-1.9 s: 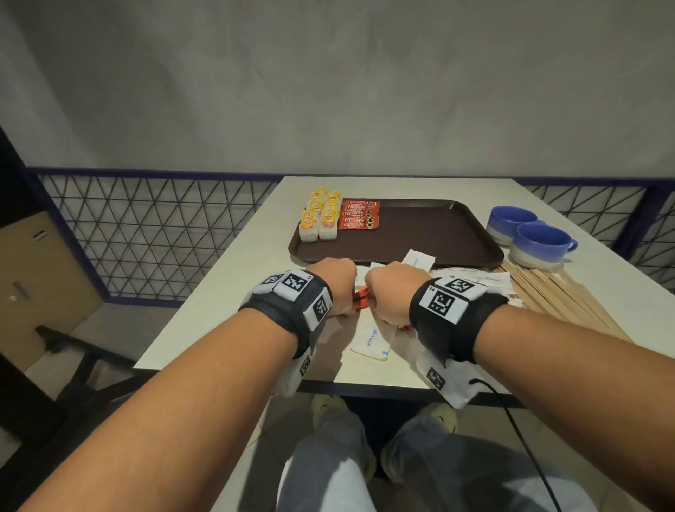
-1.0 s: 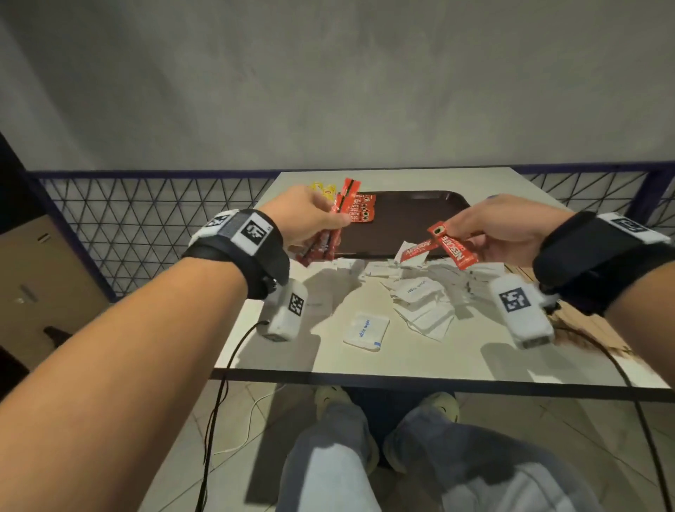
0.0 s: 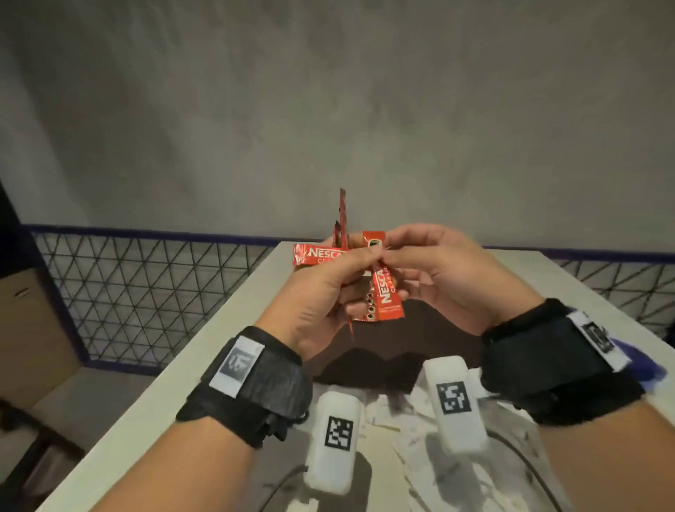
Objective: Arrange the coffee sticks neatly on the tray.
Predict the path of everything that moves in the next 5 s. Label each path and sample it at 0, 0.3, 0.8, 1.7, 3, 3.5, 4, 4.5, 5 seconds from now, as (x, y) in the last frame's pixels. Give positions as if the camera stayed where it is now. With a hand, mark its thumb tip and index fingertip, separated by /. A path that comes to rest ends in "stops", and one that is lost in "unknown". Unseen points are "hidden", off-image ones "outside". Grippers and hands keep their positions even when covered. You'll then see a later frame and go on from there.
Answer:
red Nescafe coffee stick: (384, 281) (359, 299) (357, 272) (353, 308) (334, 317) (334, 317) hidden hidden hidden
red Nescafe coffee stick: (327, 254) (305, 283) (293, 287) (244, 286) (266, 291) (280, 289) (356, 325) (348, 323) (349, 328)
bunch of red Nescafe coffee sticks: (343, 232) (317, 262) (318, 268) (259, 275) (282, 272) (278, 271) (266, 305) (269, 309) (290, 330)
left hand: (379, 253)/(375, 254) (345, 273)/(342, 280) (332, 269)/(327, 304) (278, 266)/(272, 288) (317, 279)/(307, 293) (313, 271)/(302, 291) (271, 286)/(270, 291) (269, 292)/(273, 290) (298, 300)/(300, 292)
right hand: (383, 258)/(378, 252) (355, 278)/(351, 273) (382, 270)/(387, 265) (384, 302)/(382, 302) (329, 265)/(332, 268) (334, 287)/(331, 288) (392, 323)/(389, 324) (374, 324)/(378, 320) (369, 295)/(384, 300)

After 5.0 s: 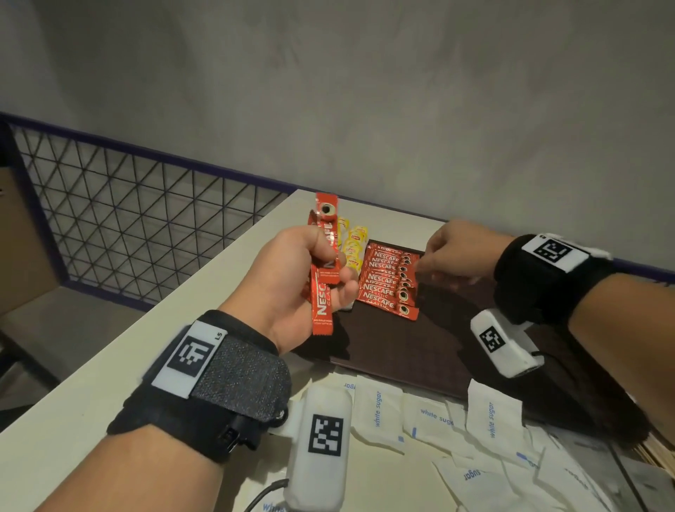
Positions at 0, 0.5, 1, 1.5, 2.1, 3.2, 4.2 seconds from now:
red Nescafe coffee stick: (327, 227) (369, 253) (403, 306) (386, 300) (385, 308) (385, 308) hidden
red Nescafe coffee stick: hidden hidden hidden (331, 253) (351, 255) (378, 191) (390, 310)
bunch of red Nescafe coffee sticks: (322, 293) (309, 276) (308, 265) (307, 273) (312, 236) (296, 221) (291, 268)
left hand: (339, 257)/(343, 246) (351, 250)/(338, 247) (316, 231)/(344, 234) (320, 217)/(338, 238) (355, 239)/(353, 246) (356, 210)/(353, 227) (308, 221)/(306, 232)
right hand: (411, 267)/(428, 277) (397, 250)/(390, 249) (433, 309)/(432, 309) (414, 302)/(417, 301) (405, 283)/(420, 288) (371, 183)/(373, 186) (408, 313)/(413, 309)

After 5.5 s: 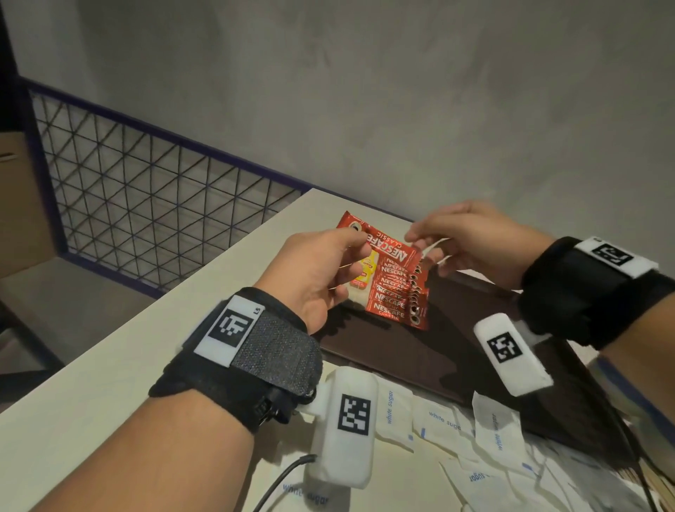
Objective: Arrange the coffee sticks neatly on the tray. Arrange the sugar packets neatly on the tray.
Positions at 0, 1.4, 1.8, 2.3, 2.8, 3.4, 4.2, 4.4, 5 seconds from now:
bunch of red Nescafe coffee sticks: (380, 243) (400, 296) (398, 318) (399, 316) (402, 323) stops
bunch of white sugar packets: (517, 464) (517, 464) (517, 464) (517, 464) (517, 464) (480, 455) (530, 384) (568, 418) (588, 510)
left hand: (364, 234)/(367, 240) (366, 245)/(360, 248) (351, 240)/(349, 242) (350, 227)/(348, 232) (434, 438)/(351, 391) outside/(430, 501) outside/(457, 483) outside outside
right hand: (409, 234)/(409, 245) (421, 297)/(428, 300) (416, 326)/(422, 322) (415, 311)/(434, 311) outside/(519, 426) outside (618, 488)/(582, 436) outside/(636, 495) outside

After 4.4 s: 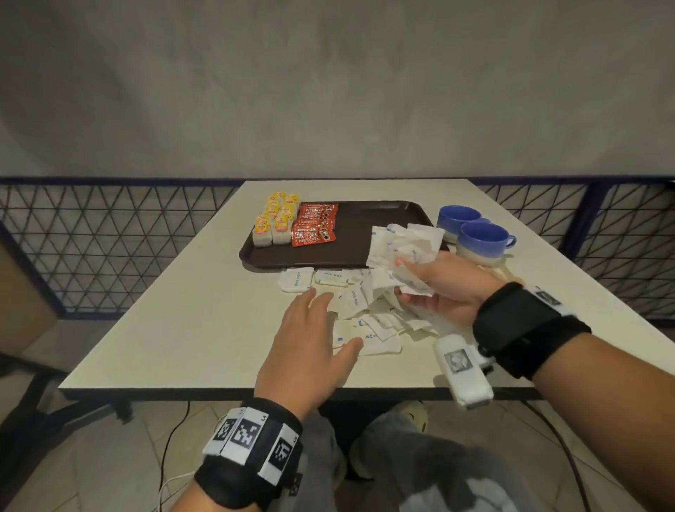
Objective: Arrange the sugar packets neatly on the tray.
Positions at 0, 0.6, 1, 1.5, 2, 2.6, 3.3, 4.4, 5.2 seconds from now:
bunch of white sugar packets: (403, 251) (425, 291) (434, 294) (410, 297) (342, 210) (307, 215) (316, 219) (300, 215) (298, 215)
left hand: (358, 333)/(333, 289) (382, 321)/(369, 299) (424, 273)/(398, 294) (423, 295)/(394, 293) (355, 192)/(356, 196) (296, 203)/(304, 202) (306, 217)/(312, 205) (306, 203)/(302, 194) (308, 207)/(300, 195)
right hand: (396, 260)/(389, 255) (420, 295)/(411, 285) (428, 295)/(413, 282) (411, 293)/(400, 278) (340, 214)/(328, 200) (312, 203)/(310, 196) (320, 182)/(317, 177) (315, 205)/(300, 190) (325, 184)/(321, 175)

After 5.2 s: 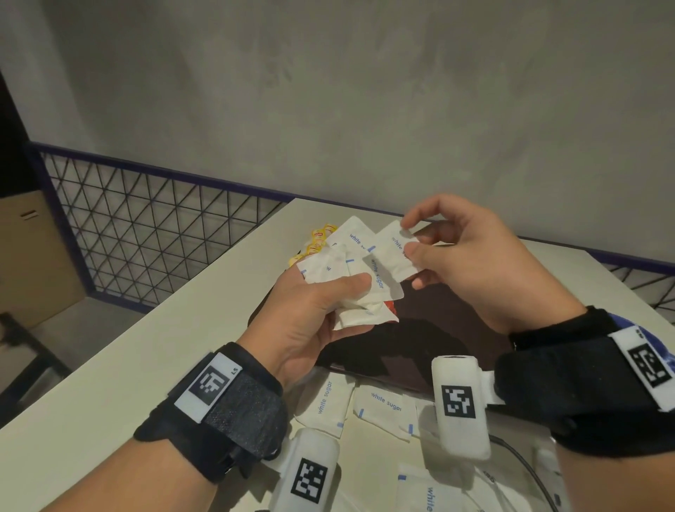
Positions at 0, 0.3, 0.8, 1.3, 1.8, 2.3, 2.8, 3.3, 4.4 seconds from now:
bunch of white sugar packets: (350, 271) (348, 264) (345, 263) (349, 263) (342, 265) (338, 262) (315, 261) (321, 265) (312, 258)
white sugar packet: (395, 250) (387, 267) (374, 258) (377, 258) (372, 257) (362, 256) (430, 243) (419, 259) (410, 254)
left hand: (370, 280)/(361, 253) (369, 269)/(358, 244) (359, 266)/(352, 244) (362, 285)/(359, 248) (354, 258)/(347, 247) (346, 261)/(344, 243) (321, 256)/(316, 240) (327, 260)/(327, 245) (319, 252)/(313, 236)
right hand: (407, 247)/(404, 231) (377, 259)/(386, 252) (373, 259)/(383, 251) (374, 259)/(374, 271) (371, 262)/(375, 275) (379, 269)/(383, 276) (441, 247)/(444, 244) (428, 269)/(438, 255) (426, 278)/(409, 275)

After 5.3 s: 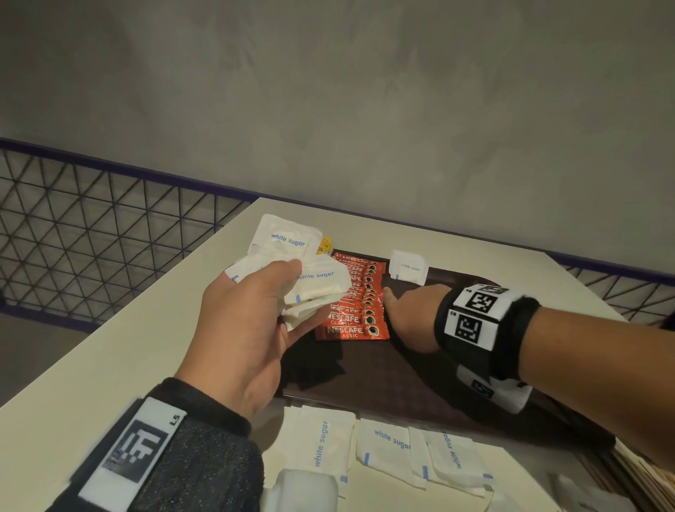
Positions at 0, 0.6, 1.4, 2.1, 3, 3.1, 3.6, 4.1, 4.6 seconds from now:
bunch of white sugar packets: (292, 269) (280, 264) (287, 265) (324, 282) (339, 282) (339, 283) (350, 283) (316, 276) (300, 268)
white sugar packet: hidden hidden hidden hidden (387, 283) (382, 284) (389, 285) (418, 244) (419, 270)
left hand: (300, 263)/(289, 242) (289, 257)/(277, 238) (295, 260)/(283, 240) (330, 281)/(322, 259) (356, 288)/(345, 261) (356, 284)/(346, 261) (362, 285)/(359, 263) (327, 267)/(326, 254) (305, 259)/(298, 244)
right hand: (416, 342)/(385, 281) (354, 314)/(361, 303) (362, 304)/(368, 293) (373, 266)/(379, 284) (381, 295)/(389, 271) (378, 295)/(383, 281) (381, 285)/(403, 288) (430, 256)/(434, 254) (431, 271)/(430, 268)

